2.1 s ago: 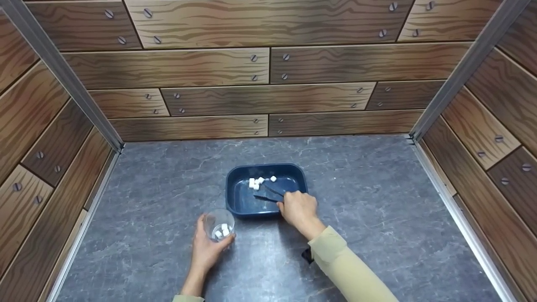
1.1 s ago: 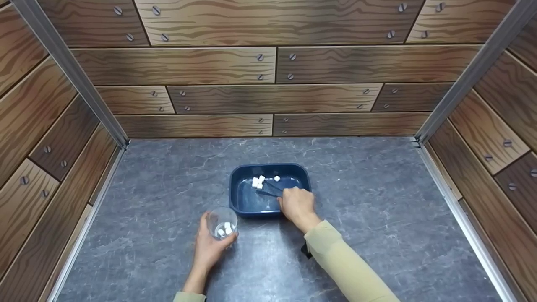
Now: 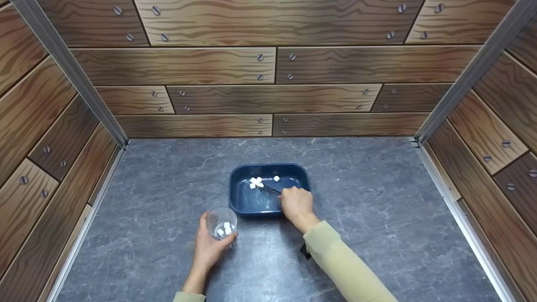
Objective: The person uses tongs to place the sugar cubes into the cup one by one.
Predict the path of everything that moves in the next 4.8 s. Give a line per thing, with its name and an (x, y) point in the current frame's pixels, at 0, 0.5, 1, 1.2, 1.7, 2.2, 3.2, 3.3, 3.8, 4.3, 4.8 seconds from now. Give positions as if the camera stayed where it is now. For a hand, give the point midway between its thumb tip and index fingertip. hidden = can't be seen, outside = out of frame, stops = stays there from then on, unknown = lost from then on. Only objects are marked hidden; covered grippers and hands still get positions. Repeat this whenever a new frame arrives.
black tongs: (273, 190) (275, 190) (274, 192) (271, 193) (255, 201) (248, 218) (270, 199) (272, 198) (283, 191) stops
white sugar cube: (260, 185) (262, 184) (261, 184) (255, 185) (236, 194) (222, 225) hidden hidden hidden hidden hidden
right hand: (290, 200) (293, 199) (294, 203) (290, 205) (279, 214) (268, 225) (285, 207) (288, 204) (299, 198) (304, 198) (303, 197)

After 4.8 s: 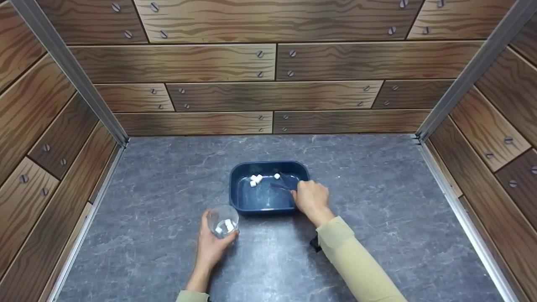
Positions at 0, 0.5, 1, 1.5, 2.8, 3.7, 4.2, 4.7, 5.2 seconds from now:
black tongs: (287, 185) (286, 184) (286, 182) (286, 182) (285, 187) (272, 191) (255, 203) (250, 207) (269, 196)
white sugar cube: (277, 176) (275, 177) (274, 177) (274, 176) (270, 178) (256, 181) (235, 193) hidden hidden
right hand: (304, 194) (302, 193) (302, 192) (302, 192) (302, 199) (292, 205) (277, 216) (271, 217) (287, 204)

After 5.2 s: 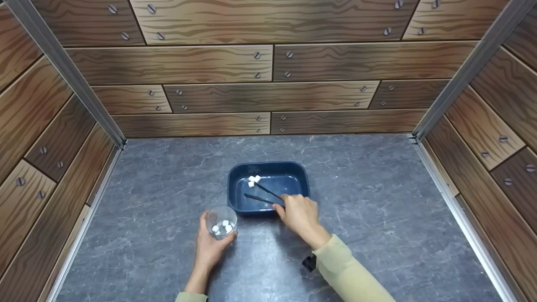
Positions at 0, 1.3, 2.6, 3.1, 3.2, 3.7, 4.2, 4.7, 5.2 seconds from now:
black tongs: (267, 196) (266, 194) (264, 190) (264, 190) (265, 190) (265, 192) (265, 191) (260, 193) (242, 211)
white sugar cube: (251, 184) (251, 184) (251, 184) (251, 184) (251, 184) (251, 186) (250, 182) (242, 184) (221, 204)
right hand: (285, 204) (285, 203) (282, 199) (282, 200) (282, 201) (284, 202) (285, 202) (280, 206) (266, 222)

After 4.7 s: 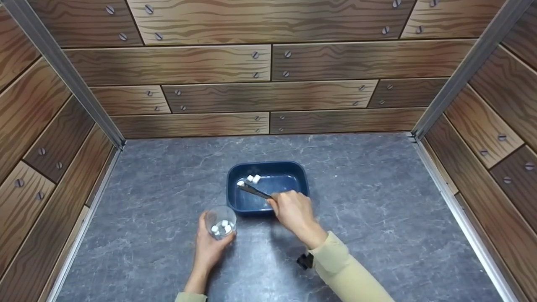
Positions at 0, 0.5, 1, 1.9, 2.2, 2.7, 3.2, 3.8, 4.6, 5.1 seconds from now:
black tongs: (258, 193) (240, 210) (245, 211) (273, 196) (274, 194) (270, 191) (268, 189) (266, 187) (268, 189) (270, 190)
white sugar cube: (241, 184) (219, 204) hidden hidden hidden hidden hidden hidden hidden hidden
right hand: (279, 206) (265, 222) (266, 219) (292, 205) (294, 202) (289, 200) (287, 198) (284, 196) (287, 197) (290, 199)

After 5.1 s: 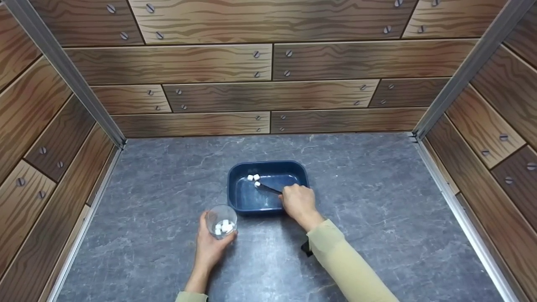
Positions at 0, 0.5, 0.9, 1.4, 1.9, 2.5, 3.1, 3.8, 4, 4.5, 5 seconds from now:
black tongs: (271, 190) (269, 190) (262, 193) (245, 216) (256, 204) (269, 189) (269, 185) stops
white sugar cube: (257, 184) (254, 182) (244, 185) (222, 215) hidden hidden hidden hidden hidden hidden hidden
right hand: (291, 199) (290, 200) (284, 206) (269, 226) (274, 211) (287, 199) stops

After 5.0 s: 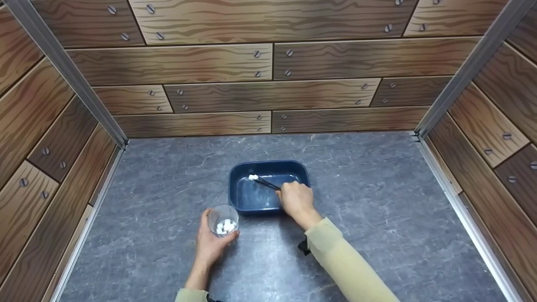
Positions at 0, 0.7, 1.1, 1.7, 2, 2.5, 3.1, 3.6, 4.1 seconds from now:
black tongs: (268, 185) (251, 204) (247, 214) (246, 216) (256, 202) (264, 191) (266, 188) stops
white sugar cube: (255, 177) (232, 198) (226, 208) (224, 220) stops
right hand: (288, 195) (275, 217) (274, 227) (270, 224) (274, 211) (283, 202) (284, 198) stops

